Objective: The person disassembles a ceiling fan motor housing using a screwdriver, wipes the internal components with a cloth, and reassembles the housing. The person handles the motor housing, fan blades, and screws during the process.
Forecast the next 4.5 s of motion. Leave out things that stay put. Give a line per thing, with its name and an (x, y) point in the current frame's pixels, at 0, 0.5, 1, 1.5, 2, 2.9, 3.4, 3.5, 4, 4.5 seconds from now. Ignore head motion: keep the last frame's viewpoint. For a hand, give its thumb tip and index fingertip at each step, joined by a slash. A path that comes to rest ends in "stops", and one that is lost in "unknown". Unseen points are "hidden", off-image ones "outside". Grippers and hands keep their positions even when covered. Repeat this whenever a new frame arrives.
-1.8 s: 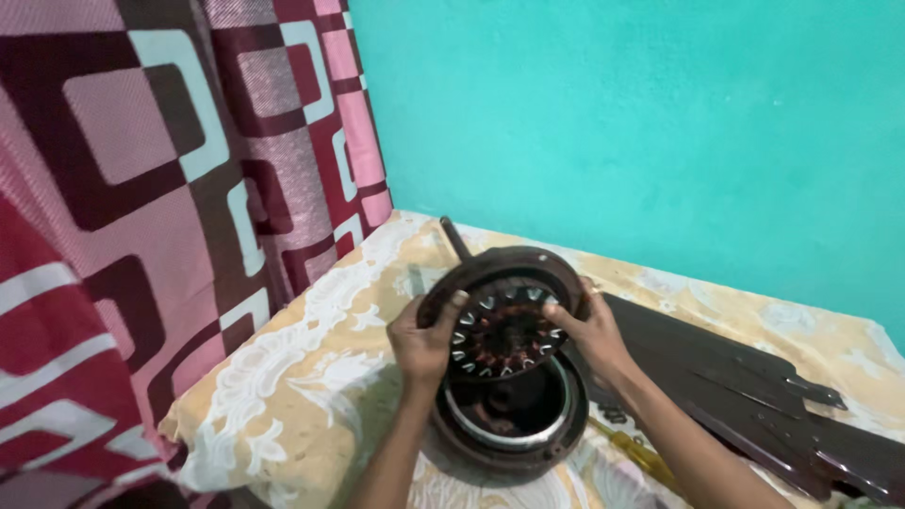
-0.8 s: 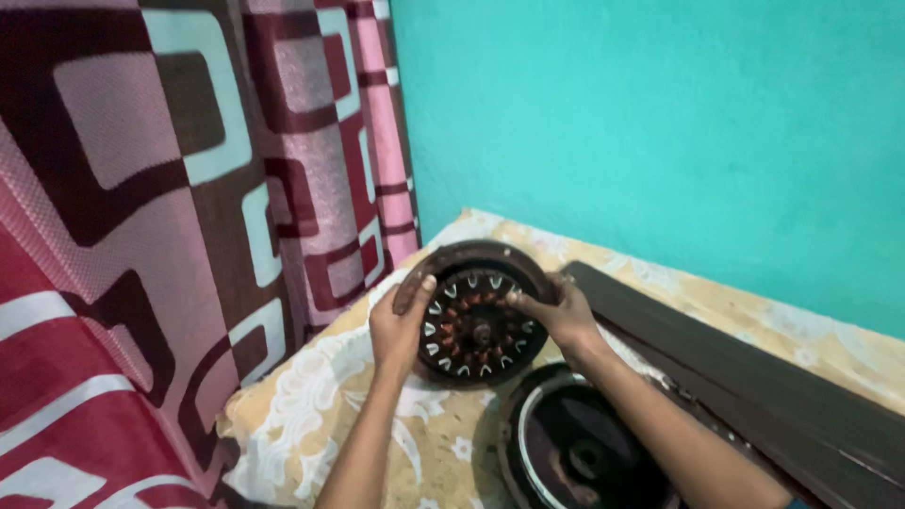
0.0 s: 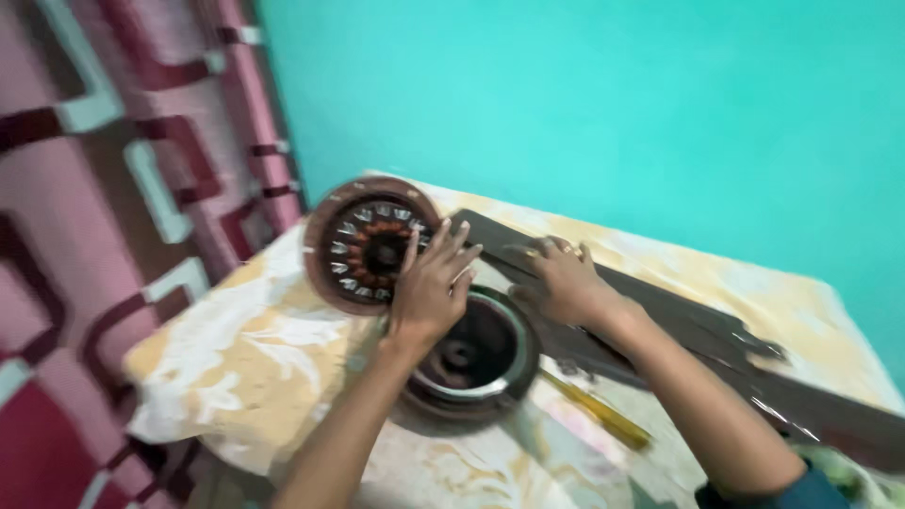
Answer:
green and white cloth: (846, 478) outside outside (716, 347) (577, 293) (455, 296) (452, 299) (476, 301) (486, 307) (449, 309)
left hand: (474, 269)/(480, 244) (720, 435)/(723, 385) (824, 445)/(782, 347) (657, 340)/(667, 297) (439, 307)/(420, 293) (417, 302)/(421, 309) (418, 303)/(420, 312) (416, 306)/(419, 312) (388, 300)/(422, 305) (369, 308)/(397, 307)
right hand: (516, 296)/(512, 246) outside/(750, 463) (885, 425)/(839, 401) (680, 385)/(688, 267) (579, 287)/(559, 245) (471, 287)/(451, 284) (465, 290)/(438, 289) (479, 292)/(459, 288) (443, 291)/(441, 276) (423, 317)/(406, 308)

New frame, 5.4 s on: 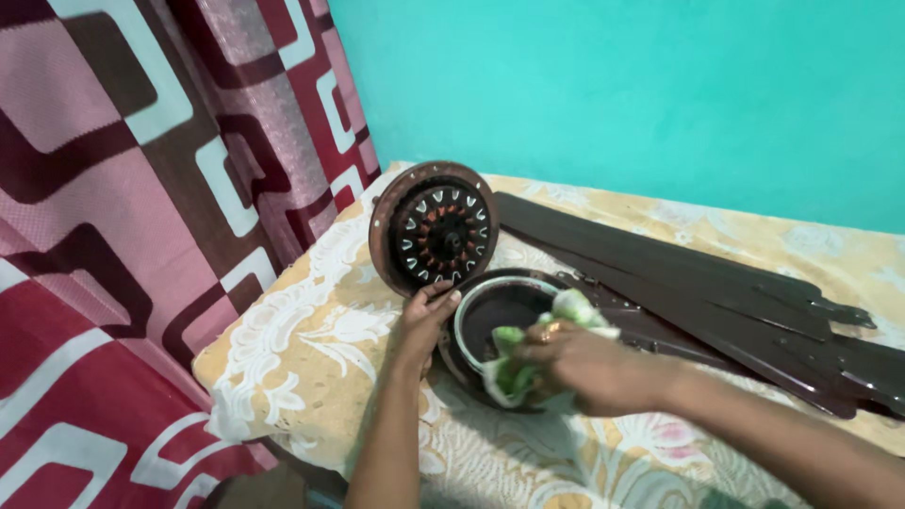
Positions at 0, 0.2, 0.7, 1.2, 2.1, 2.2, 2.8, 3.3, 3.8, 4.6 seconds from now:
green and white cloth: (534, 353) (629, 283) (562, 285) (612, 311) (614, 359) (611, 354) (590, 236) (488, 274) (631, 248) (497, 347)
left hand: (455, 296)/(451, 285) (456, 295)/(451, 285) (454, 299)/(445, 286) (453, 299)/(447, 290) (453, 299)/(450, 290) (451, 301)/(449, 288) (452, 301)/(448, 282) (450, 296)/(447, 278) (448, 295)/(448, 277) (428, 287)/(455, 280)
right hand: (570, 390)/(532, 406) (646, 301)/(623, 309) (569, 290)/(546, 278) (620, 301)/(583, 298) (647, 362)/(607, 359) (635, 359)/(600, 358) (595, 264)/(583, 243) (511, 282)/(477, 269) (554, 256)/(562, 257) (541, 375)/(490, 393)

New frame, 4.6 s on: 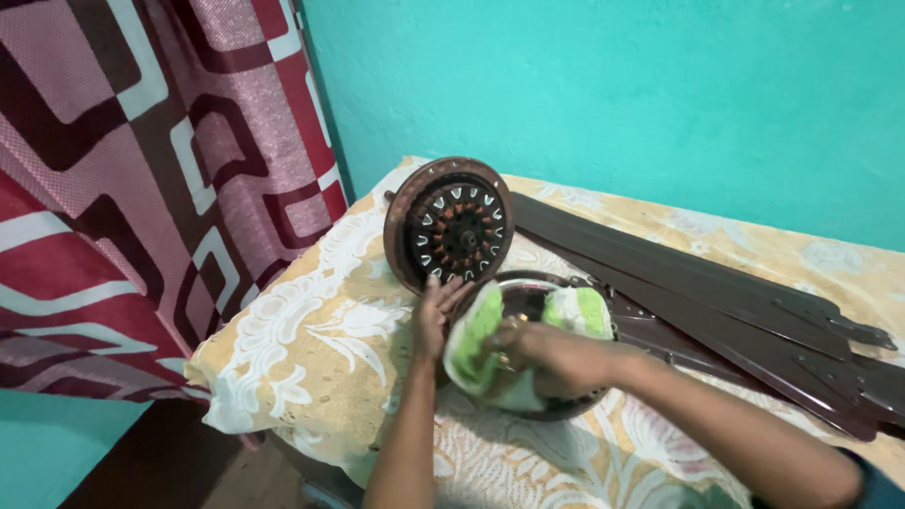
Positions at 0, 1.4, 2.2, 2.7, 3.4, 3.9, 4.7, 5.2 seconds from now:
green and white cloth: (509, 344) (563, 337) (590, 272) (596, 306) (567, 316) (561, 256) (623, 343) (515, 323)
left hand: (437, 282)/(464, 276) (464, 296)/(460, 277) (466, 295)/(463, 277) (466, 294)/(464, 276) (465, 294)/(464, 276) (464, 294)/(465, 277) (464, 295)/(466, 280) (455, 299)/(460, 281)
right hand: (553, 374)/(501, 390) (587, 335)/(554, 351) (543, 302)/(539, 302) (564, 345)/(546, 330) (541, 350)/(493, 355) (534, 293)/(497, 280) (639, 329)/(597, 320) (504, 360)/(447, 311)

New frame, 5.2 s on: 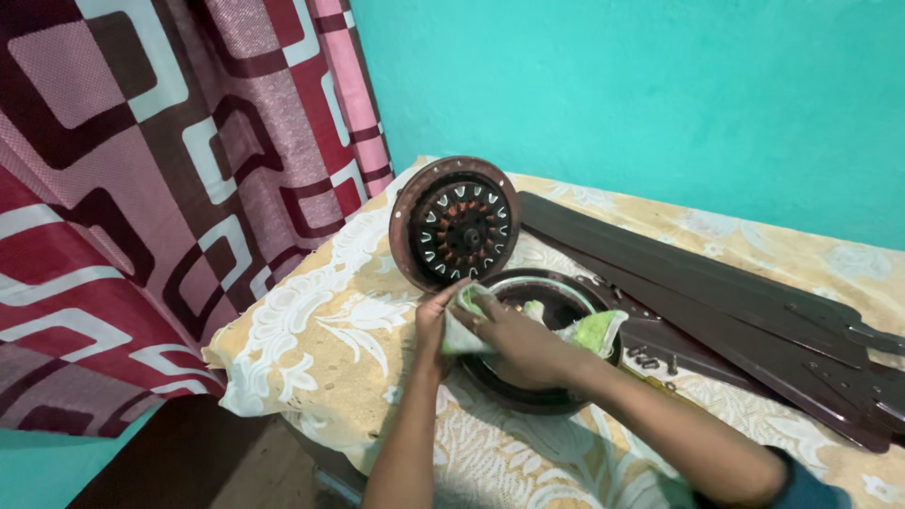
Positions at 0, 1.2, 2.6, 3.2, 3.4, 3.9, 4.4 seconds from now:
green and white cloth: (516, 324) (543, 277) (469, 189) (508, 208) (502, 199) (469, 188) (500, 252)
left hand: (463, 300)/(468, 282) (469, 292)/(473, 281) (407, 217)/(402, 217) (424, 215)/(417, 224) (425, 218)/(419, 229) (371, 224)/(417, 212) (401, 219)/(416, 220)
right hand: (504, 359)/(450, 310) (583, 288)/(559, 260) (480, 201)/(460, 171) (515, 214)/(509, 186) (521, 209)/(512, 195) (454, 231)/(425, 194) (501, 291)/(485, 294)

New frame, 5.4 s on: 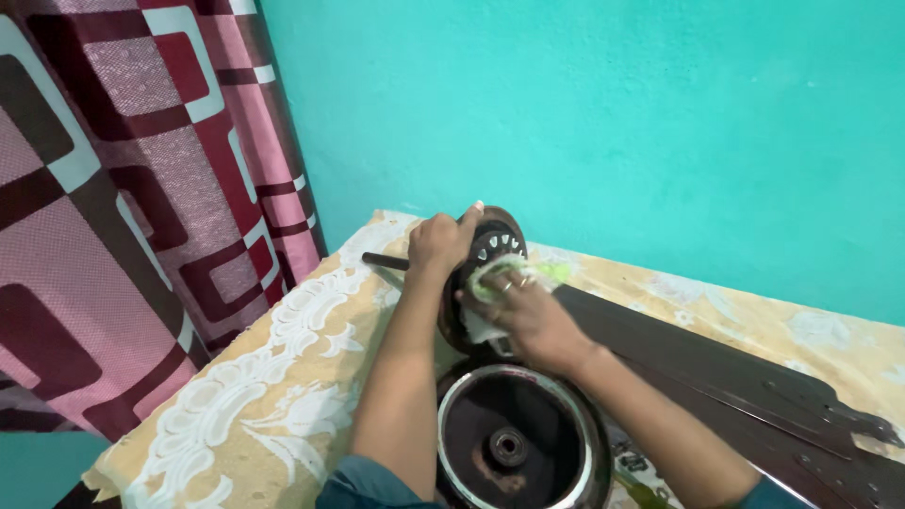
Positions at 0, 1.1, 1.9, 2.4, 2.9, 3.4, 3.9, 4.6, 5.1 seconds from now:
brown fan motor half with copper coils and rod: (484, 276) (472, 298) (464, 298) (461, 317) (461, 317) (461, 317) (461, 317) (441, 299) (440, 308)
green and white cloth: (506, 287) (496, 236) (689, 401) outside outside outside outside stops
left hand: (479, 204)/(452, 232) (456, 218)/(441, 247) (417, 245)/(413, 273) (482, 317)/(446, 262) (772, 476)/(746, 413) (756, 469)/(724, 406) (533, 293)/(507, 247) (372, 263)/(403, 268) (408, 303)/(406, 286)
right hand: (519, 326)/(481, 295) (506, 272)/(484, 260) (664, 348)/(646, 335) (814, 471)/(790, 415) outside/(796, 487) outside (567, 383)/(568, 313) (441, 196)/(452, 229) (425, 238)/(428, 256)

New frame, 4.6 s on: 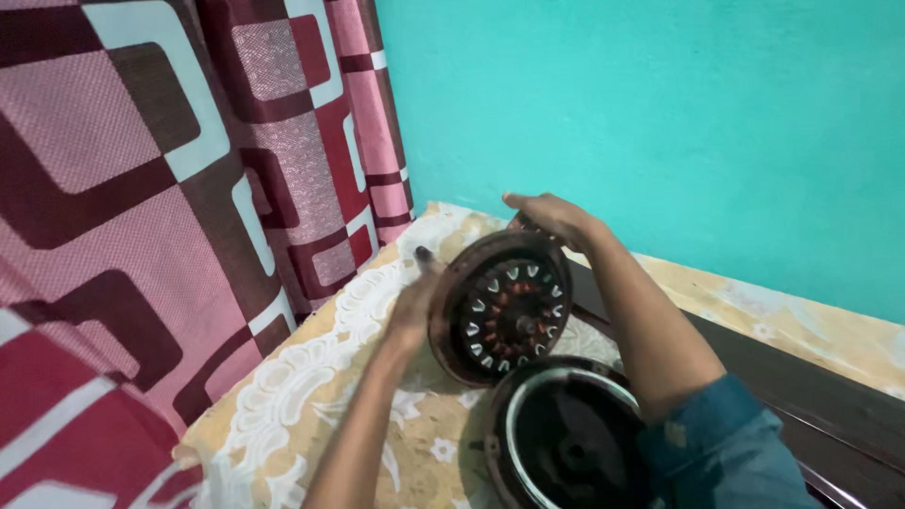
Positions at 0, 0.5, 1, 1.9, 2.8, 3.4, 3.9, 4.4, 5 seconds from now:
brown fan motor half with copper coils and rod: (502, 307) (501, 316) (528, 333) (553, 422) outside (562, 506) outside stops
left hand: (436, 266)/(464, 272) (470, 310)/(467, 292) (496, 367)/(497, 320) (468, 457)/(433, 361) outside/(481, 453) outside/(491, 502) outside/(478, 484) outside/(472, 477) (482, 469)/(480, 472)
right hand: (507, 199)/(514, 233) (488, 242)/(487, 259) (483, 268)/(483, 292) (546, 255)/(561, 307) (561, 345)/(574, 393) (592, 344)/(587, 390) (590, 354)/(595, 403) (591, 354)/(590, 400) (587, 355)/(582, 400)

